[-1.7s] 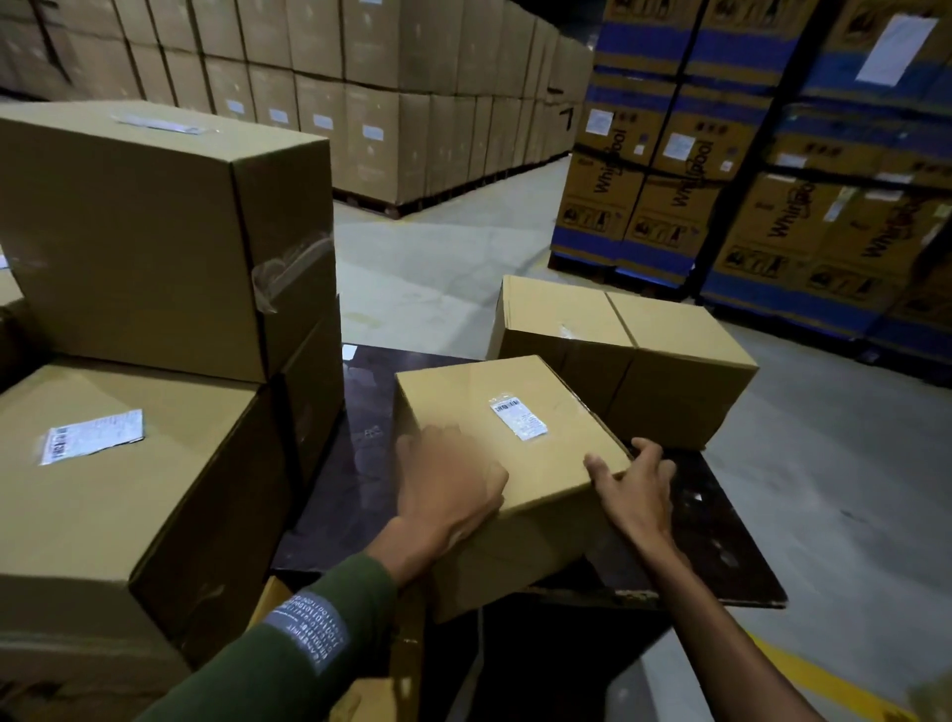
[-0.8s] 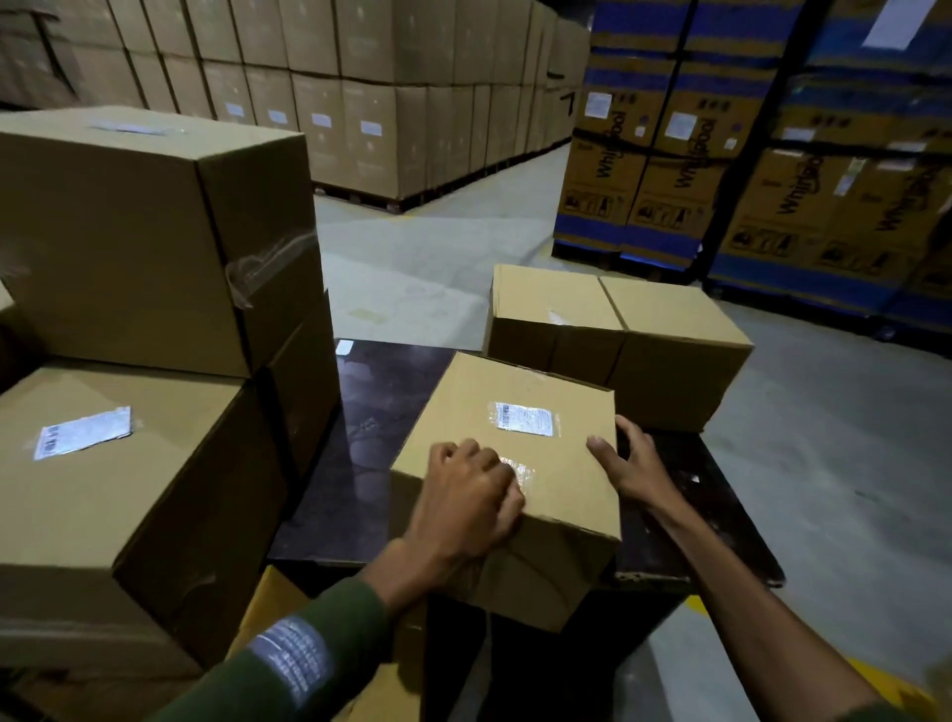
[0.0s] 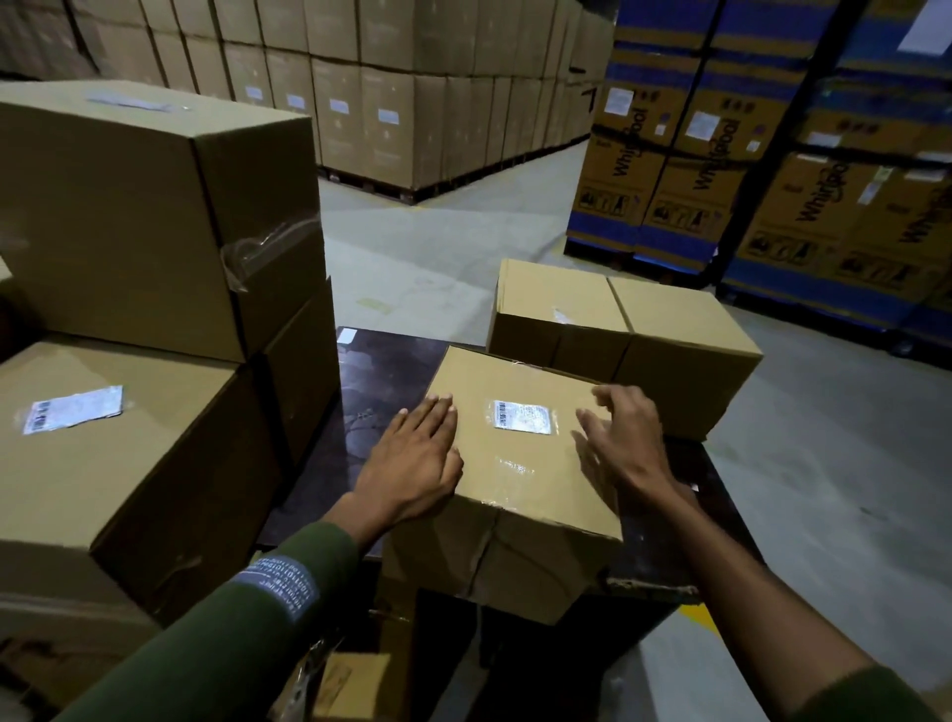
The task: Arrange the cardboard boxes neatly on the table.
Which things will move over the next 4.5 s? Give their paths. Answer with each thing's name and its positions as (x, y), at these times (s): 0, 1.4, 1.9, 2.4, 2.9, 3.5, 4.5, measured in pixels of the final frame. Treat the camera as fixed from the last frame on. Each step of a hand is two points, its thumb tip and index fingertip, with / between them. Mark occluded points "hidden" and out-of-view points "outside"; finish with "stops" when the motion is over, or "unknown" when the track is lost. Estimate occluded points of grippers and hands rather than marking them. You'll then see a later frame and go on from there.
white barcode label: (522, 417) (517, 413) (528, 394) (513, 391) (532, 407) (531, 403) (528, 412)
right hand: (579, 411)/(590, 394) (508, 430)/(515, 392) (529, 392)/(529, 385) (515, 387)/(509, 399) (535, 403)/(534, 425) (531, 400)/(532, 420) (531, 410)/(534, 432)

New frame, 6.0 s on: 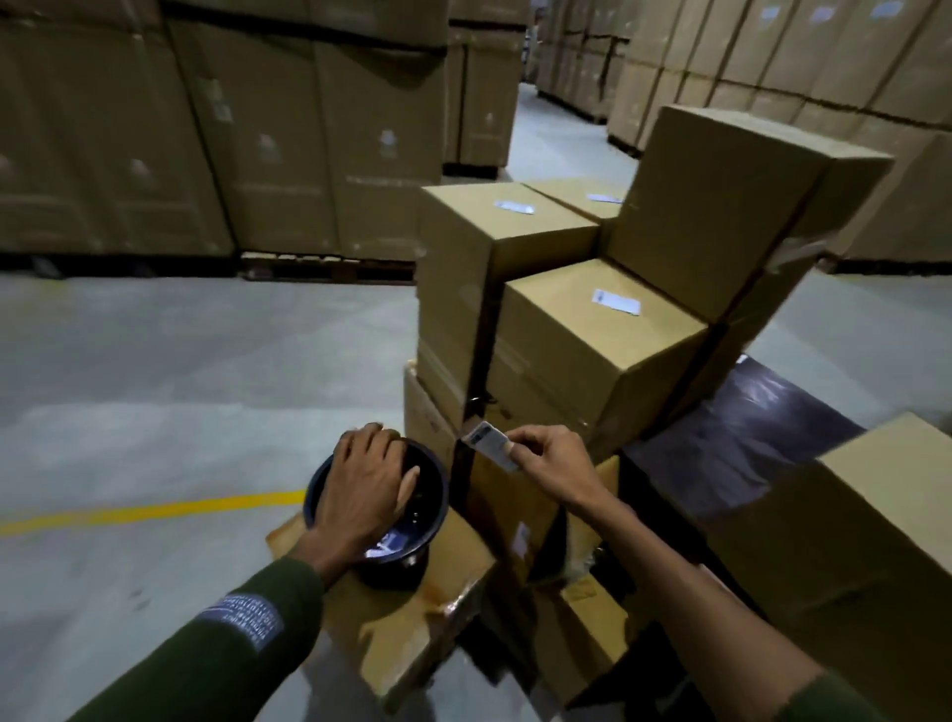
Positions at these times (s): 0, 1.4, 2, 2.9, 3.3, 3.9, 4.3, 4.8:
small cardboard box: (848, 551) (848, 551) (908, 557) (818, 451) (812, 419) (827, 404) (847, 393) (861, 380)
left hand: (413, 468)/(394, 455) (647, 539)/(659, 485) (896, 576)/(910, 504) (787, 472)/(809, 425) (785, 432)/(799, 389) (833, 410)/(869, 358) (851, 394)/(890, 350) (859, 381)/(897, 344)
right hand: (511, 446)/(499, 447) (765, 510)/(753, 497) outside (895, 512)/(935, 467) (872, 468)/(910, 429) (878, 442)/(915, 408) outside outside

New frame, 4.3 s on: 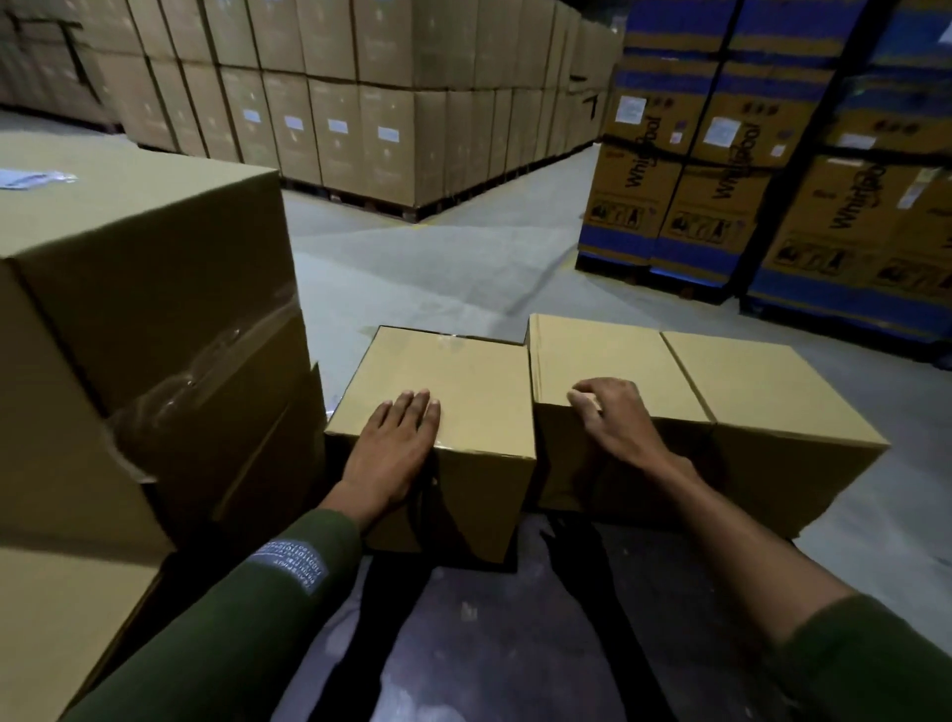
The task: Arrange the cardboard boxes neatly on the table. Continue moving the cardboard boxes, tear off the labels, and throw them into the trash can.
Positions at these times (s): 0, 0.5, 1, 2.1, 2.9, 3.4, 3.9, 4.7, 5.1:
small cardboard box: (439, 432) (453, 388) (457, 379) (446, 411) stops
small cardboard box: (134, 350) (134, 350) (134, 350) (134, 350) (134, 350) (134, 350) (123, 317) (141, 292) (298, 263)
left hand: (433, 461)/(434, 392) (439, 418)/(444, 360) (449, 400)/(452, 346) (469, 472)/(464, 418) outside/(136, 597) (145, 359)/outside (182, 315)/(39, 187) (123, 299)/(34, 181) (174, 357)/(64, 188)
right hand: (571, 397)/(575, 397) (587, 390)/(592, 383) (587, 391)/(592, 384) (599, 380)/(606, 360) (364, 520)/(338, 462) (273, 358)/(224, 206) (233, 297)/(180, 171) (232, 252)/(197, 143) (343, 299)/(331, 127)

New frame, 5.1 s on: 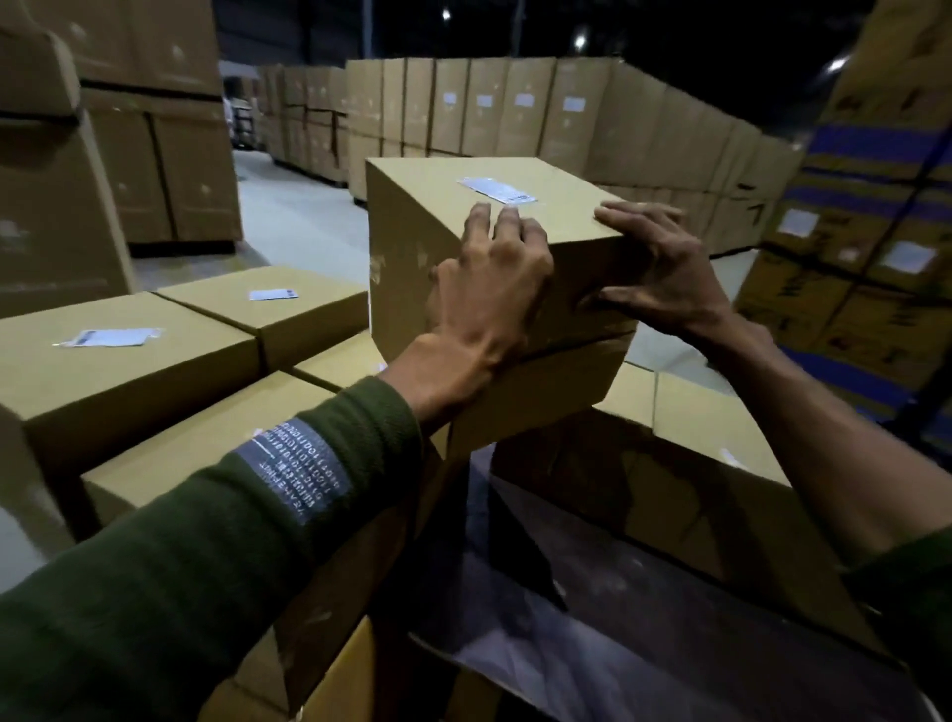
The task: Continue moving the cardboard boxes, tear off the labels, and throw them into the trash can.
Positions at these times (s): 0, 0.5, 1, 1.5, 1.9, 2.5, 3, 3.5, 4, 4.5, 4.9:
small cardboard box: (498, 290) (648, 448) (690, 619) (687, 625) (695, 612) (697, 607) (696, 624) (686, 636) (707, 641) stops
white barcode label: (497, 191) (497, 191) (497, 191) (497, 191) (497, 191) (497, 191) (497, 191) (497, 191) (497, 191) (736, 606) (735, 616)
left hand: (514, 298)/(509, 223) (697, 474)/(665, 384) (701, 678)/(692, 590) (664, 692)/(659, 624) (687, 657)/(660, 575) (688, 632)/(648, 549) (719, 694)/(676, 620) (736, 708)/(718, 662) (670, 593)/(640, 542) (652, 605)/(633, 557) (651, 614)/(634, 562)
right hand: (587, 291)/(599, 213) (771, 505)/(825, 377) (779, 719)/(840, 624) outside/(775, 667) (736, 692)/(775, 633) (772, 694)/(779, 631) (835, 700)/(862, 665) (793, 647)/(866, 652) (817, 640)/(831, 608) (715, 602)/(713, 563) (716, 620)/(716, 576)

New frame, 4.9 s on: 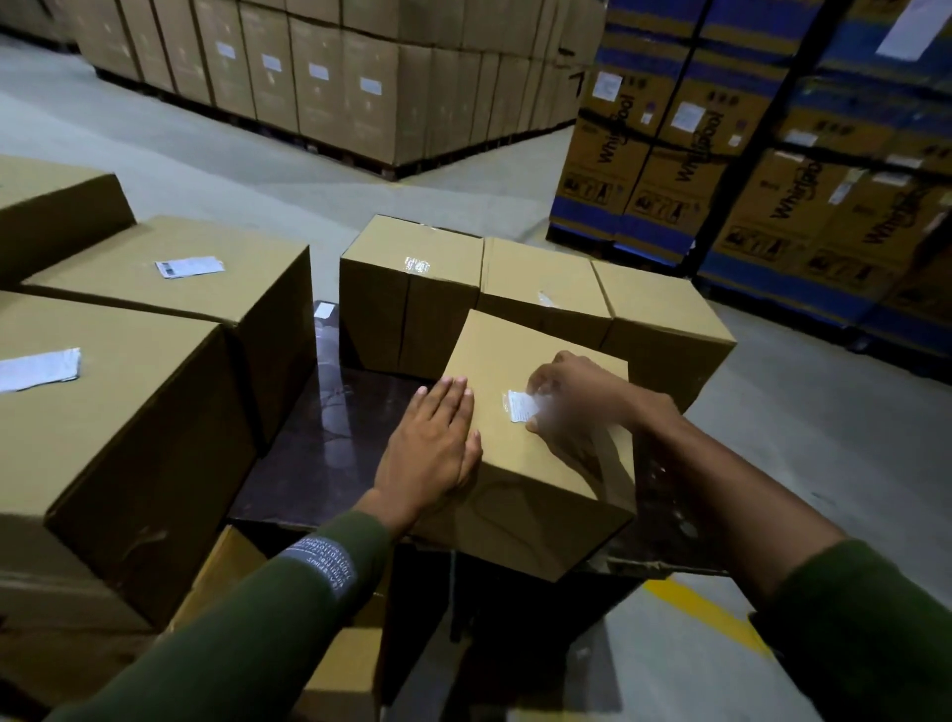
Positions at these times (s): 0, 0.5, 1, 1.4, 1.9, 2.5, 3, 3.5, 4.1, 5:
white barcode label: (528, 406) (526, 413) (545, 384) (538, 402) (525, 405) (536, 401) (529, 400) (461, 482) outside hidden
left hand: (475, 430)/(462, 396) (474, 434)/(463, 397) (484, 420)/(466, 392) (476, 424)/(461, 385) (474, 425)/(459, 393) (473, 425)/(458, 391) (476, 425)/(455, 384) (404, 491)/(379, 430) outside outside
right hand: (527, 421)/(529, 390) (525, 427)/(532, 385) (558, 376)/(552, 360) (548, 390)/(554, 411) (537, 398)/(547, 417) (539, 396)/(549, 418) (523, 380)/(529, 401) (495, 417)/(491, 425) outside outside

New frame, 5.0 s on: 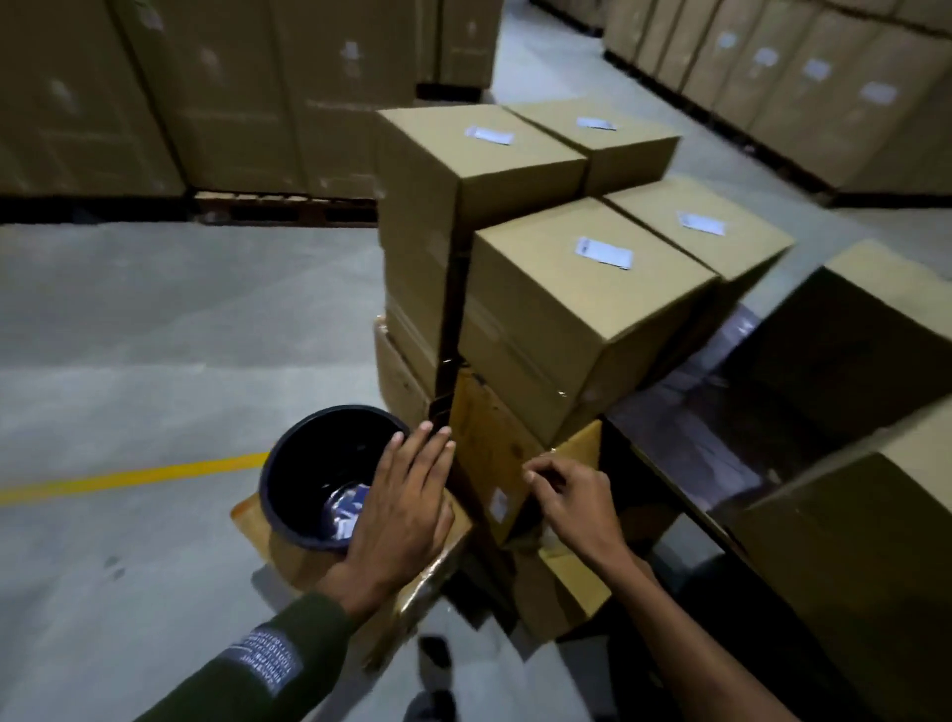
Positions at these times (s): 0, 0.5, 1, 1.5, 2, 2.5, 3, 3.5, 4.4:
small cardboard box: (863, 558) (863, 558) (895, 549) outside outside outside outside outside outside
left hand: (446, 499)/(447, 443) (790, 533)/(829, 472) (895, 509)/(948, 450) outside outside outside outside outside outside
right hand: (531, 474)/(522, 471) outside outside outside outside outside outside outside outside

